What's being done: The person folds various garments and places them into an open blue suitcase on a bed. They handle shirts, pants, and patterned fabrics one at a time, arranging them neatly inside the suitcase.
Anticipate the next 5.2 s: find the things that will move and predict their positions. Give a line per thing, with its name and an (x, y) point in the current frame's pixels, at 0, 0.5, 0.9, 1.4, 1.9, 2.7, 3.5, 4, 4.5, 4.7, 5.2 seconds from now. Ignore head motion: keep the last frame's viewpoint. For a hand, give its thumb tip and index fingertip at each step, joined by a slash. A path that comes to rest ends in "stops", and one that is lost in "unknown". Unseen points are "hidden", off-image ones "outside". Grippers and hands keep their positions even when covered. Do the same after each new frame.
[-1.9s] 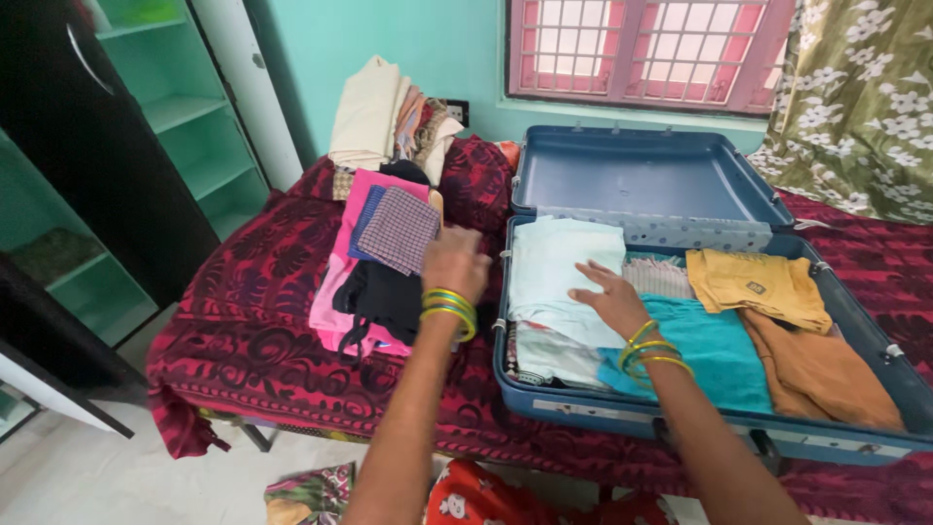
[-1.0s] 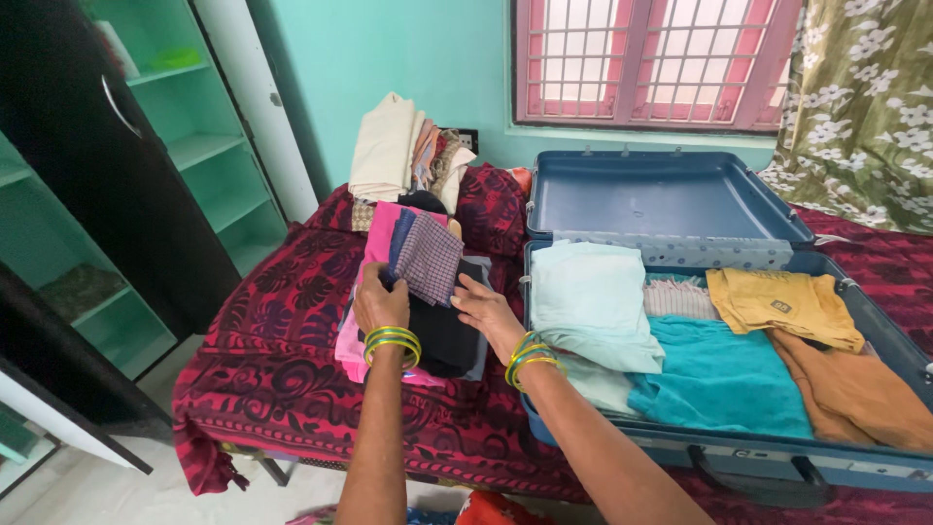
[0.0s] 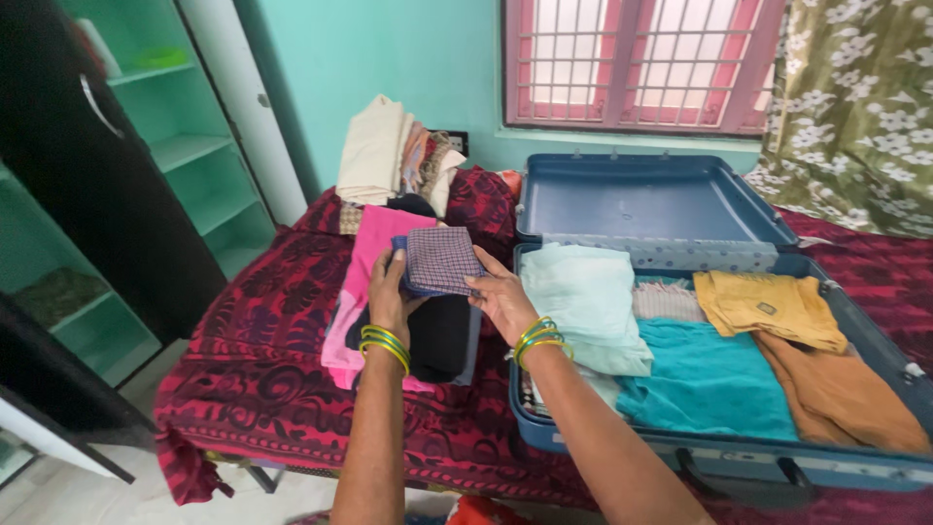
folded purple checked and blue cloths: (440, 261) (546, 310) (587, 375) (583, 378) (570, 384) (579, 383) (579, 369) stops
folded black drawstring garment: (434, 335) (434, 335) (434, 335) (434, 335) (434, 335) (434, 335) (421, 309) (423, 307) (456, 307) (501, 293) (704, 266)
left hand: (400, 257)/(392, 249) (493, 276)/(481, 254) (539, 365)/(528, 318) (537, 362)/(539, 326) (556, 415)/(563, 373) (549, 407)/(542, 380) (401, 313)/(370, 285) (408, 327)/(384, 279) (410, 323)/(393, 280) (430, 314)/(415, 268) (589, 291)/(574, 245)
right hand: (470, 279)/(471, 248) (606, 307)/(573, 279) (626, 346)/(599, 324) (610, 398)/(588, 344) (597, 429)/(561, 378) (591, 398)/(570, 357) (462, 314)/(478, 298) (456, 320)/(463, 302) (473, 315)/(472, 286) (498, 311)/(499, 273) (663, 288)/(673, 243)

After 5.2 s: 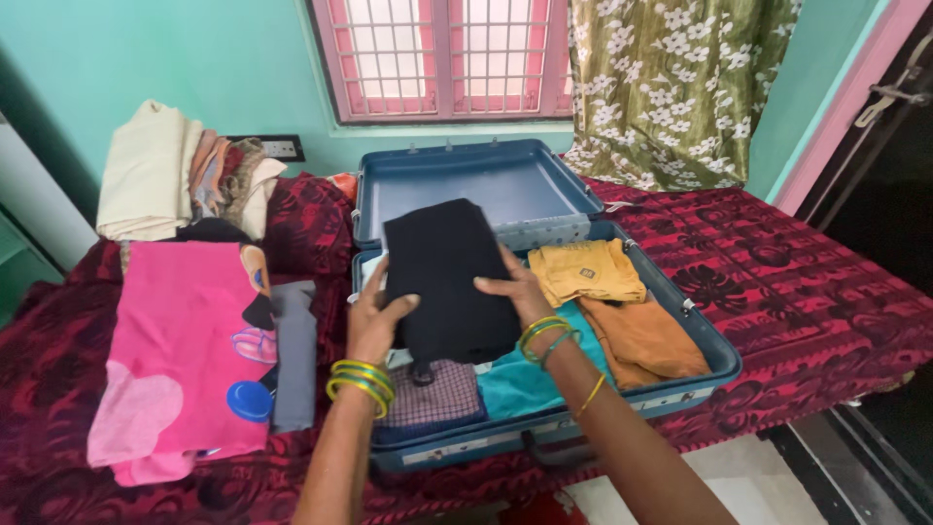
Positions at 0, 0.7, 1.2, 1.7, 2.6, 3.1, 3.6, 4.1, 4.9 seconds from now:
folded black drawstring garment: (449, 283) (509, 270) (505, 286) (501, 285) (500, 288) (499, 285) (502, 285) (501, 284) (508, 290)
left hand: (413, 302)/(392, 257) (479, 285)/(467, 254) (486, 298)/(477, 276) (492, 305)/(482, 289) (498, 314)/(485, 298) (499, 314)/(486, 295) (500, 319)/(487, 297) (499, 331)/(485, 309) (384, 302)/(378, 287)
right hand: (477, 285)/(484, 237) (525, 263)/(537, 234) (518, 279)/(535, 248) (499, 298)/(493, 278) (499, 307)/(493, 290) (496, 301)/(497, 274) (501, 307)/(496, 288) (514, 326)/(506, 318) (434, 287)/(425, 280)

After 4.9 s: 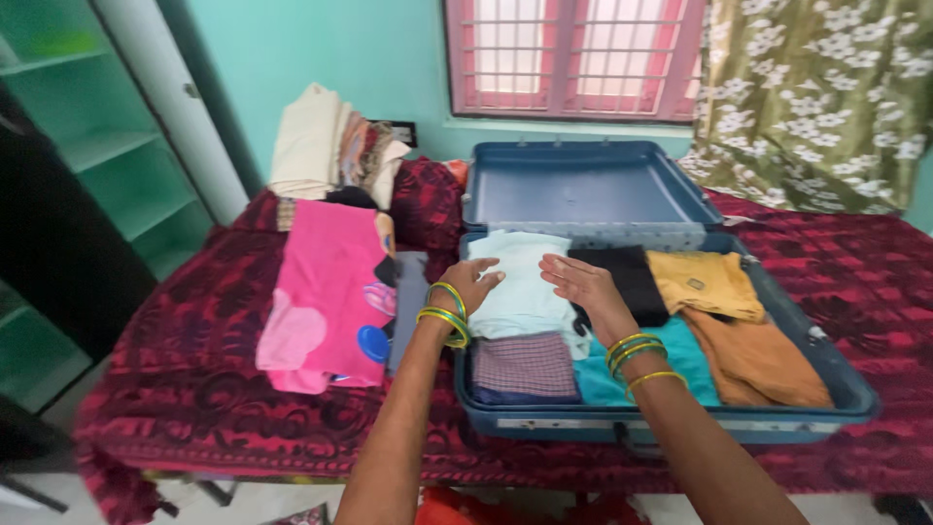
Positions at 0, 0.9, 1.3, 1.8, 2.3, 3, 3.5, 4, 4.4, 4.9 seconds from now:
pink cartoon-print towel: (332, 296) (339, 294) (337, 293) (335, 295) (346, 307) (363, 320) (383, 319) (446, 294) (578, 276) (734, 299)
left hand: (501, 275)/(495, 261) (298, 306)/(265, 289) (293, 313)/(270, 300) (289, 318)/(272, 309) (303, 322)/(288, 319) (318, 320)/(303, 320) (336, 316)/(335, 301) (412, 285)/(382, 234) (547, 272)/(522, 218) (686, 306)/(673, 250)
right hand: (557, 266)/(545, 260) (377, 298)/(398, 284) (380, 298)/(386, 285) (361, 301)/(374, 283) (373, 311)/(372, 290) (390, 323)/(390, 293) (429, 317)/(419, 287) (497, 294)/(492, 259) (637, 281)/(632, 252) (804, 291)/(789, 269)

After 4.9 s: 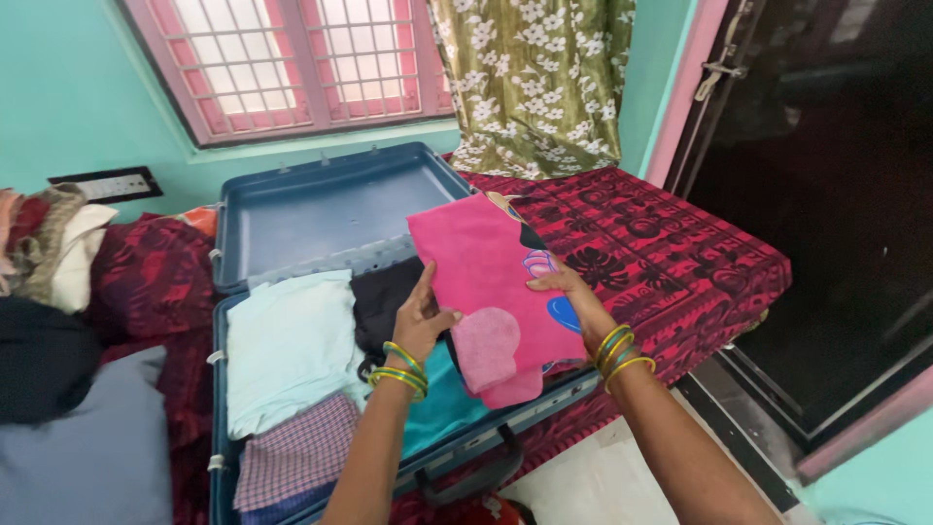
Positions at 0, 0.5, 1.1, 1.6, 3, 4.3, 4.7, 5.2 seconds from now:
pink cartoon-print towel: (496, 296) (518, 298) (516, 309) (503, 323) (518, 317) (480, 319) stops
loosely folded black garment: (41, 359) (41, 359) (41, 359) (41, 359) (41, 359) (41, 359) (41, 359) outside
left hand: (457, 317)/(433, 264) (485, 320)/(468, 275) (513, 342)/(490, 297) (516, 372)/(501, 325) (499, 375)/(494, 341) (98, 465)/(53, 441) (96, 471)/(51, 441) (82, 475)/(39, 445)
right hand: (533, 281)/(522, 260) (549, 280)/(548, 250) (492, 295)/(482, 280) (480, 300)/(466, 295) (505, 326)/(479, 312) (164, 403)/(154, 374) (43, 427)/(22, 385) (34, 412)/outside

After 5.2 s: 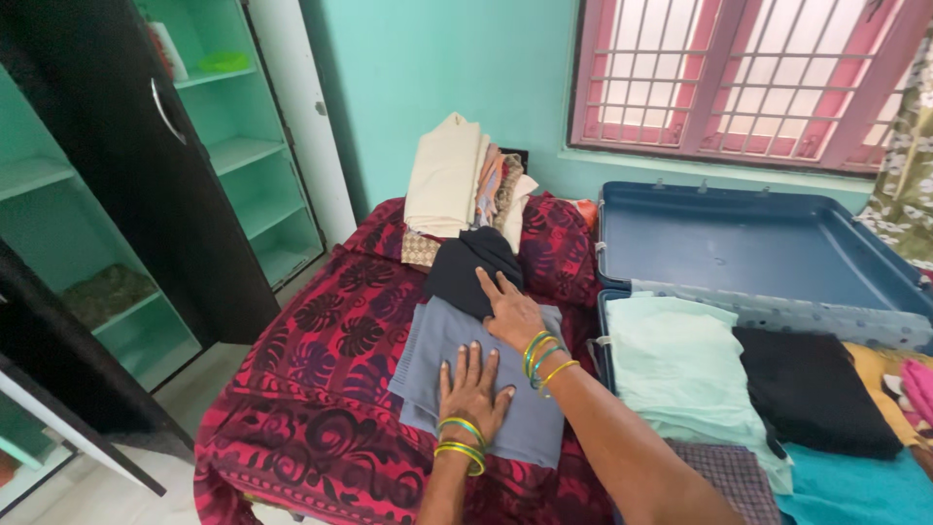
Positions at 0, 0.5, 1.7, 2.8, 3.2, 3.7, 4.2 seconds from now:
loosely folded black garment: (472, 270) (481, 268) (543, 296) (511, 371) (518, 360) (498, 373) (500, 381)
left hand: (511, 389)/(491, 349) (511, 390)/(492, 351) (452, 367)/(471, 327) (485, 385)/(449, 351) (484, 380)/(457, 351) (467, 388)/(430, 374) (468, 386)/(421, 361)
right hand: (489, 322)/(481, 268) (510, 289)/(501, 251) (627, 299)/(605, 267) (557, 382)/(548, 349) (571, 336)/(554, 305) (541, 356)/(552, 310) (555, 369)/(552, 334)

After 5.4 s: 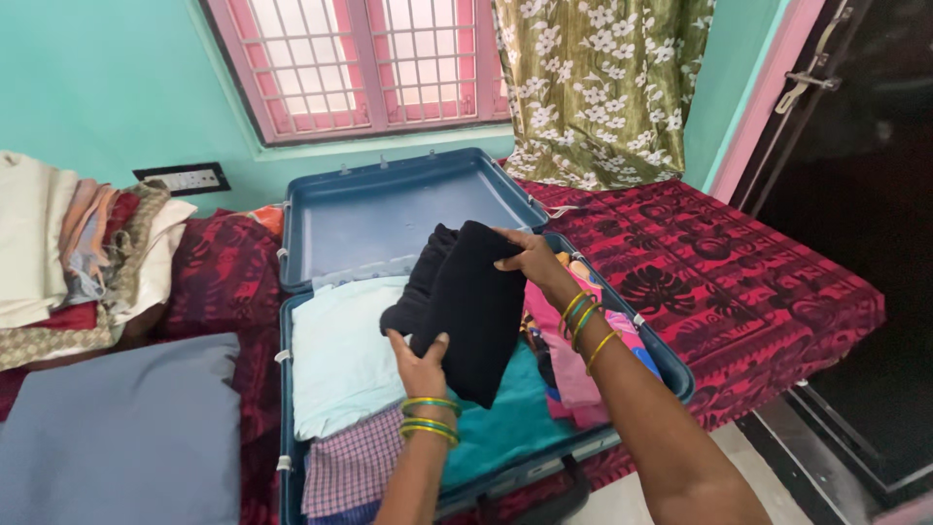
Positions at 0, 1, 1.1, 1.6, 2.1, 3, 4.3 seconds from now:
loosely folded black garment: (461, 309) (459, 316) (458, 319) (457, 317) (471, 330) stops
folded grey-blue cloth: (120, 437) (120, 437) (120, 437) (120, 437) (120, 437) (135, 453) (137, 498)
left hand: (445, 335)/(393, 322) (460, 377)/(456, 353) (464, 375)/(460, 336) (458, 391)/(450, 352) (304, 406)/(277, 375) (185, 506)/(180, 508) outside
right hand: (495, 267)/(487, 231) (450, 324)/(456, 284) (452, 325)/(456, 287) (474, 325)/(461, 315) (370, 324)/(365, 309) (197, 436)/(213, 410) (164, 467)/(175, 412)

